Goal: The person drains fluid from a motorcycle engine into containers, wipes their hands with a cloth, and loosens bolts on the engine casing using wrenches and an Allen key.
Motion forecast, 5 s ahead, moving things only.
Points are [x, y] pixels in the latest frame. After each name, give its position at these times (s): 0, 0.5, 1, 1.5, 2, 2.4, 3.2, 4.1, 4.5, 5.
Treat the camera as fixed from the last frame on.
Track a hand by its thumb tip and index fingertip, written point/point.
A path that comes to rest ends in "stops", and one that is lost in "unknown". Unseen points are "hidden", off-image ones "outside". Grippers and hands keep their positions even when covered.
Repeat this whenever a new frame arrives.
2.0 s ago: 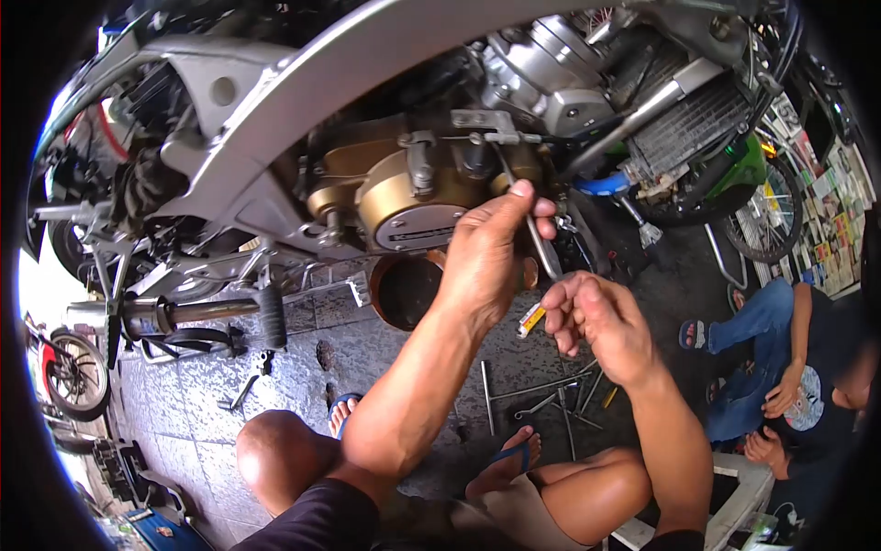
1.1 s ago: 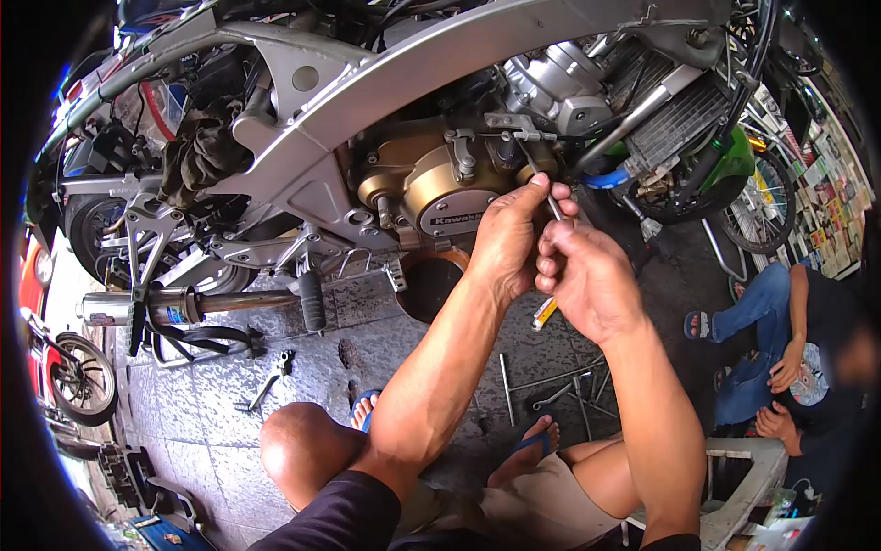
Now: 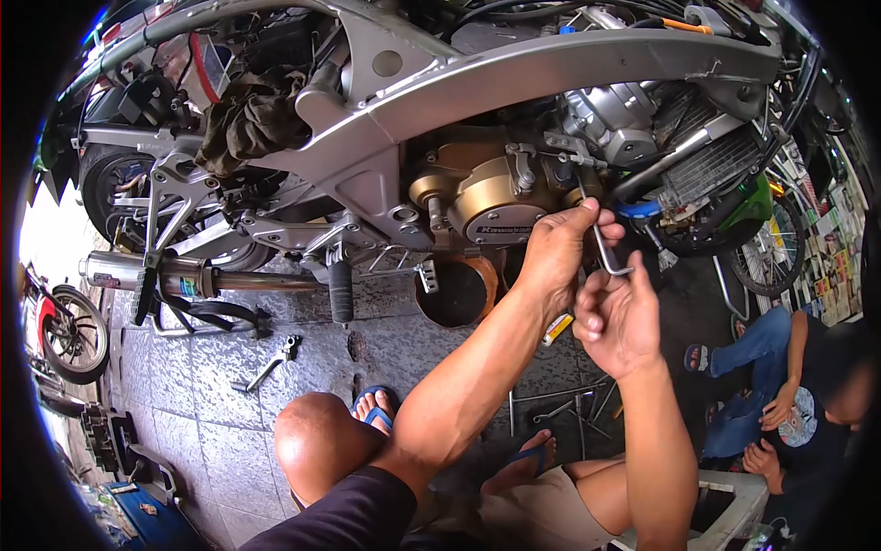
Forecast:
right hand: [634, 251]/[595, 276] [606, 266]/[604, 247] [634, 246]/[603, 270] [617, 255]/[596, 282] [604, 264]/[607, 246] [596, 277]/[592, 278] [599, 232]/[596, 247] [591, 239]/[586, 255] [595, 229]/[592, 246] [602, 223]/[593, 239]

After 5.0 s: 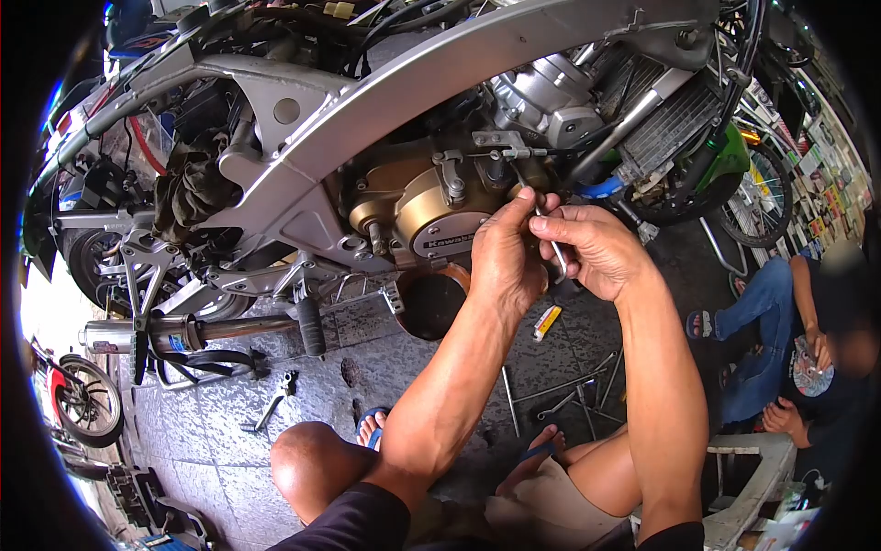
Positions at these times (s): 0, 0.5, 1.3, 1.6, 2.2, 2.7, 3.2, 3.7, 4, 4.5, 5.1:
silver L-shaped Allen key: [542, 220] [543, 220] [541, 236] [548, 241] [540, 220] [537, 216] [538, 218] [536, 217] [542, 220] [568, 178] [571, 165]
left hand: [522, 190]/[544, 196] [523, 187]/[542, 191] [532, 194]/[545, 203] [529, 188]/[551, 189] [522, 188]/[544, 192] [523, 188]/[540, 195] [522, 187]/[545, 192] [519, 188]/[542, 189] [530, 198]/[554, 207] [527, 204]/[523, 185] [527, 183]/[529, 161]
right hand: [544, 216]/[539, 234] [548, 226]/[538, 237] [540, 212]/[527, 217] [545, 224]/[546, 232] [543, 226]/[537, 236] [538, 223]/[538, 236] [547, 209]/[538, 229] [543, 226]/[538, 238] [548, 233]/[544, 244] [585, 181]/[579, 174] [588, 167]/[583, 170]

